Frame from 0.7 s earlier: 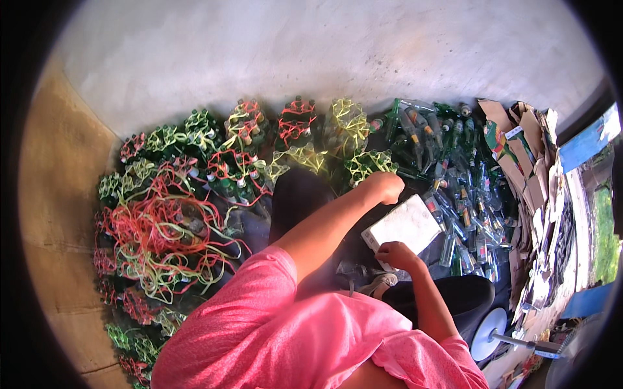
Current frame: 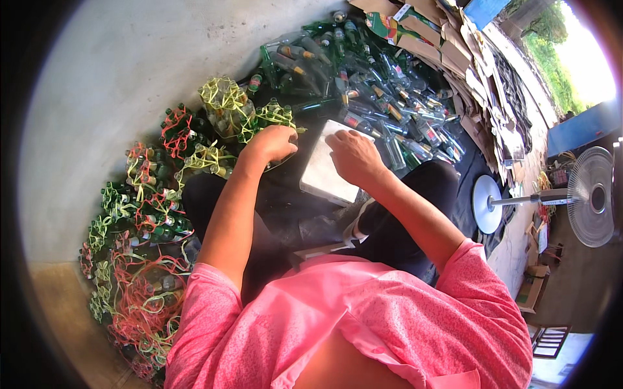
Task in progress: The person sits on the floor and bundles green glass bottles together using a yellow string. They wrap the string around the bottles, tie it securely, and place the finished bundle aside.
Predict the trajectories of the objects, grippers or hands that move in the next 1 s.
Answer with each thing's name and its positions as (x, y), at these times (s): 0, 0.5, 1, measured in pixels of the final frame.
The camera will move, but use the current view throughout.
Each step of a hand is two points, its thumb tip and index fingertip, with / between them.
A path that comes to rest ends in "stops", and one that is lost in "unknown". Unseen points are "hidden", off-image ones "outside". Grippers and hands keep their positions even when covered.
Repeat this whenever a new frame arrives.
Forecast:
left hand: (295, 149)/(294, 138) (285, 175)/(284, 170) (281, 164)/(276, 166)
right hand: (336, 151)/(334, 147) (349, 197)/(342, 192) (347, 176)/(344, 180)

